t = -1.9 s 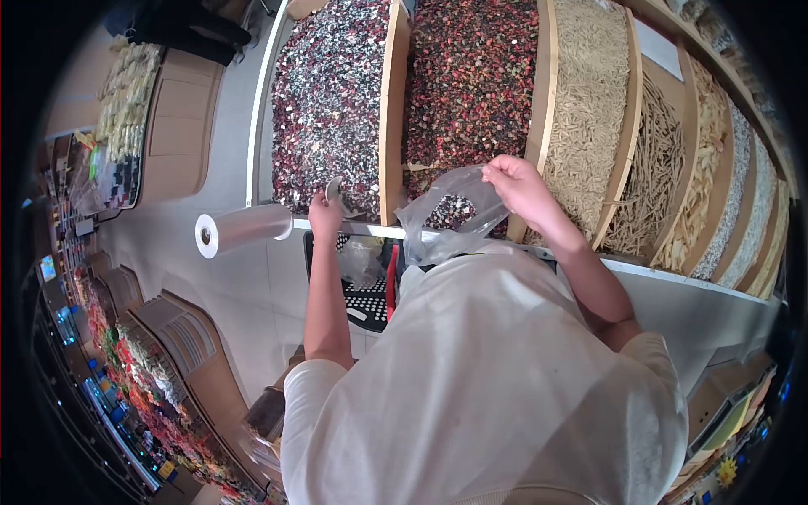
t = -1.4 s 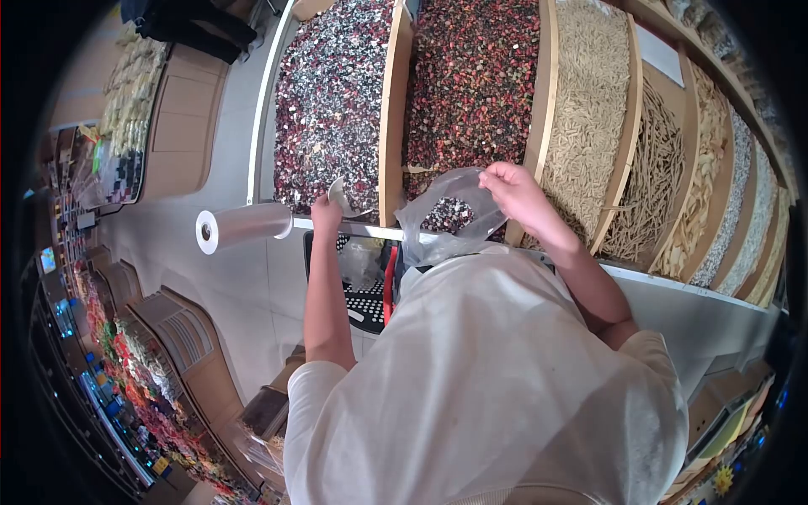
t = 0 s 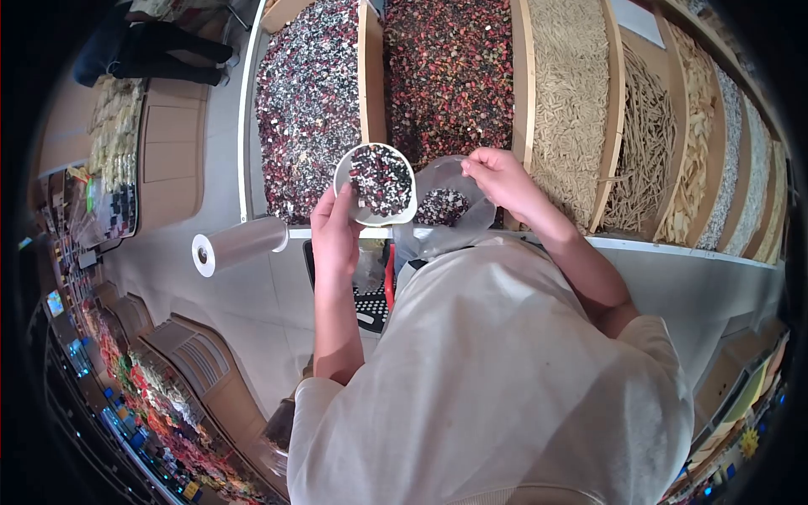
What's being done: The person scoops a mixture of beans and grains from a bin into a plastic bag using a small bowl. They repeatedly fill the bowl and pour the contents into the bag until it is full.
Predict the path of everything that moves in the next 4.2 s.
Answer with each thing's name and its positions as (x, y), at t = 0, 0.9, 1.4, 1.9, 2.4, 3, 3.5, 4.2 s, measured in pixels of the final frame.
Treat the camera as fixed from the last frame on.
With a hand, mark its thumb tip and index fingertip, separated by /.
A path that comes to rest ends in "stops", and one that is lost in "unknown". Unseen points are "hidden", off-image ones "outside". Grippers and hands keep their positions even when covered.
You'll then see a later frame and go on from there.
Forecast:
small white bowl with spout: (376, 184) (431, 202) (430, 200) (425, 190) (432, 191) (386, 174) (300, 186) (291, 196)
left hand: (345, 187)/(357, 176) (408, 201)/(405, 179) (408, 202)/(401, 178) (418, 207)/(405, 176) (421, 215)/(420, 184) (367, 185)/(351, 163) (293, 194)/(282, 191) (299, 201)/(280, 196)

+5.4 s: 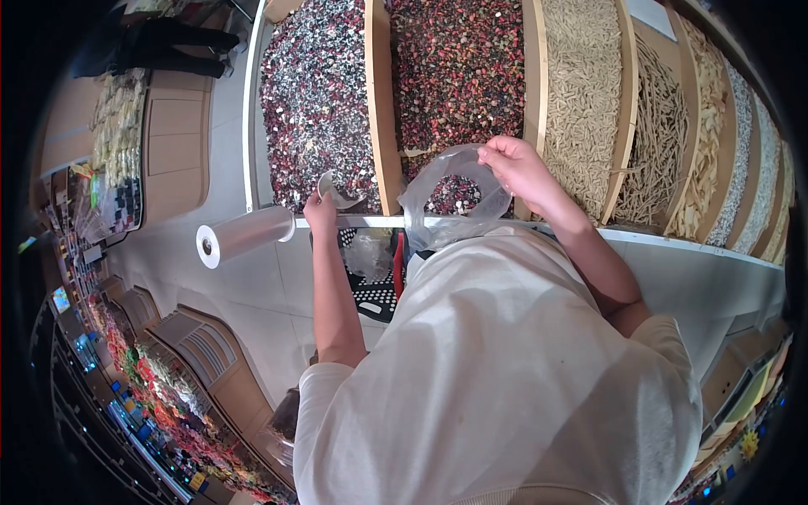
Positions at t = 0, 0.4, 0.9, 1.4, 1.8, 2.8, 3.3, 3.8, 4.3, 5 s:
small white bowl with spout: (335, 192) (340, 187) (337, 177) (349, 161) (428, 173) (441, 170) (444, 168) (456, 178) (405, 171) (317, 188)
clear plastic bag of mixed beans: (452, 197) (453, 195) (454, 197) (454, 196) (474, 205) (469, 201) (466, 199) (468, 203) (460, 199) (456, 196)
left hand: (328, 191)/(329, 191) (330, 192)/(333, 188) (324, 187)/(327, 179) (322, 171)/(330, 164) (400, 171)/(406, 157) (426, 177)/(423, 155) (432, 183)/(429, 156) (436, 199)/(440, 168) (377, 169)/(370, 153) (306, 191)/(298, 188)

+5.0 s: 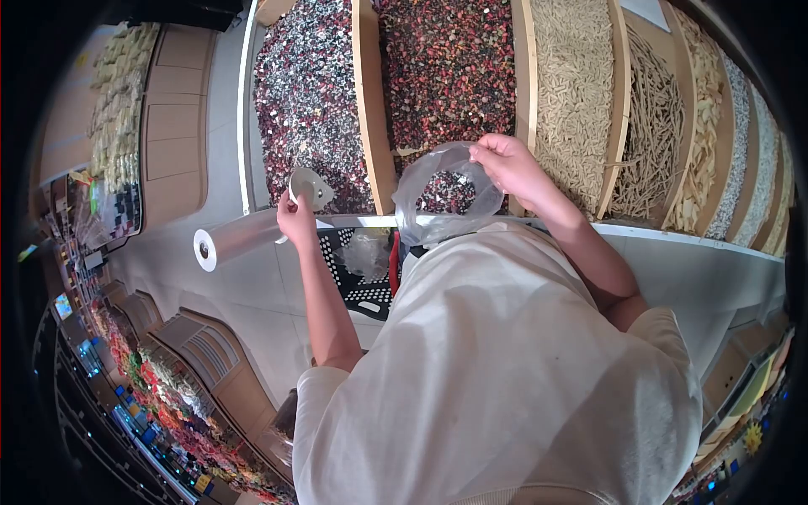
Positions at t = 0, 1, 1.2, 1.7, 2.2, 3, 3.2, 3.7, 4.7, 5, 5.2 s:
small white bowl with spout: (311, 189) (338, 192) (340, 193) (343, 190) (330, 183) (322, 174) (323, 174) (420, 174) stops
clear plastic bag of mixed beans: (446, 194) (446, 192) (446, 193) (447, 192) (446, 191) (447, 191) (446, 191) (466, 198) (455, 193) stops
left hand: (300, 193)/(292, 190) (332, 191)/(329, 193) (335, 193)/(335, 192) (334, 192)/(336, 188) (316, 191)/(319, 183) (305, 186)/(309, 177) (302, 185)/(310, 176) (392, 169)/(395, 150) (414, 183)/(411, 155) (411, 190)/(413, 159) (406, 193)/(406, 164)

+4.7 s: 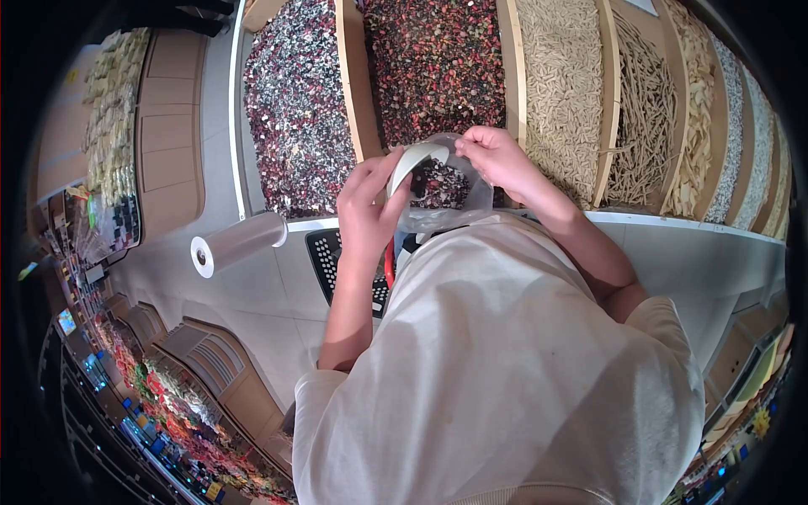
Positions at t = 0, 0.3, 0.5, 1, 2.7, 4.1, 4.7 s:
small white bowl with spout: (414, 167) (415, 169) (414, 172) (316, 155) (328, 194) (321, 172) (415, 174)
left hand: (403, 179)/(399, 151) (401, 186)/(400, 155) (396, 190)/(394, 160) (292, 168)/(293, 153) (322, 194)/(316, 192) (298, 179)/(308, 169) (388, 163)/(396, 155)

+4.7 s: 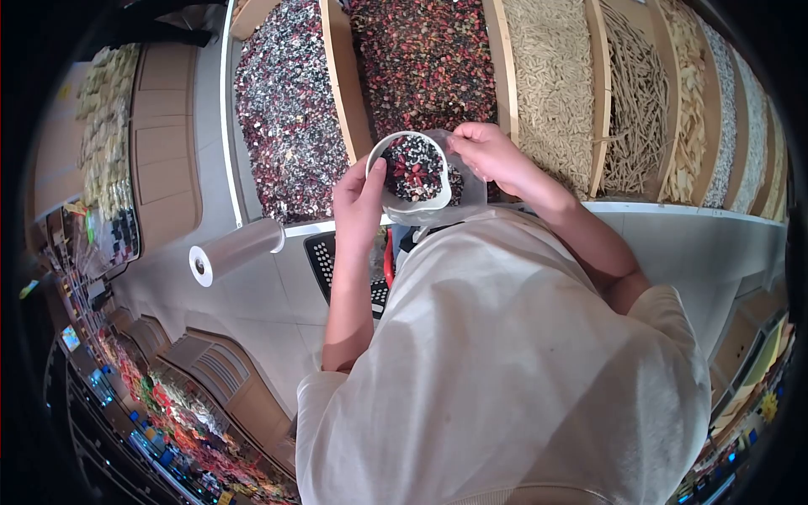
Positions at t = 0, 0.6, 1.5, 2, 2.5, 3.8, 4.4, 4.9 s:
small white bowl with spout: (408, 172) (417, 170) (422, 175) (291, 168) (321, 187) (321, 195) stops
clear plastic bag of mixed beans: (452, 187) (444, 181) (450, 184) (430, 181) (429, 180) (427, 183) (432, 186) (434, 155)
left hand: (380, 163)/(388, 155) (404, 170)/(400, 154) (406, 190)/(409, 159) (272, 179)/(278, 174) (307, 194)/(303, 196) (398, 203)/(400, 190) (402, 202)/(407, 190) (407, 166)/(407, 170)
right hand: (450, 138)/(451, 151) (448, 138)/(449, 150) (449, 138)/(449, 151) (449, 140)/(450, 152) (456, 141)/(457, 155) (439, 184)/(430, 182) (456, 181)/(443, 173) (455, 166)/(450, 147)

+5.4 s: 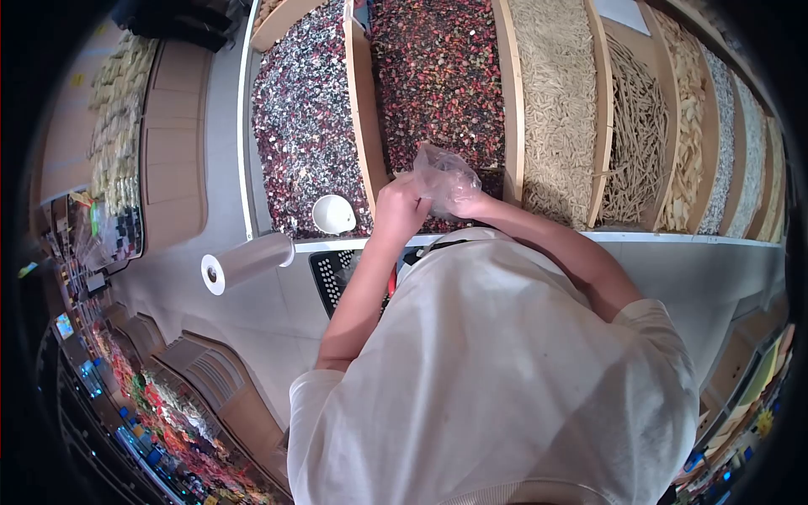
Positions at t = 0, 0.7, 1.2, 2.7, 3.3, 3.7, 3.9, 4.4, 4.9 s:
clear plastic bag of mixed beans: (442, 186) (471, 145) (506, 144) (507, 139) (517, 137) (522, 141) (524, 148) (515, 154) (474, 202)
left hand: (425, 192)/(430, 184) (446, 128)/(509, 136) (456, 120)/(533, 130) (441, 112)/(499, 112) (499, 154)/(506, 119) (500, 155)/(502, 123) (497, 155)/(503, 131) (502, 186)/(498, 138) (441, 157)/(493, 160)
right hand: (426, 197)/(422, 180) (465, 92)/(439, 115) (581, 9)/(522, 29) (588, 96)/(552, 98) (615, 84)/(581, 80) (622, 88)/(589, 82) (620, 93)/(589, 86) (612, 100)/(577, 92) (503, 181)/(461, 179)

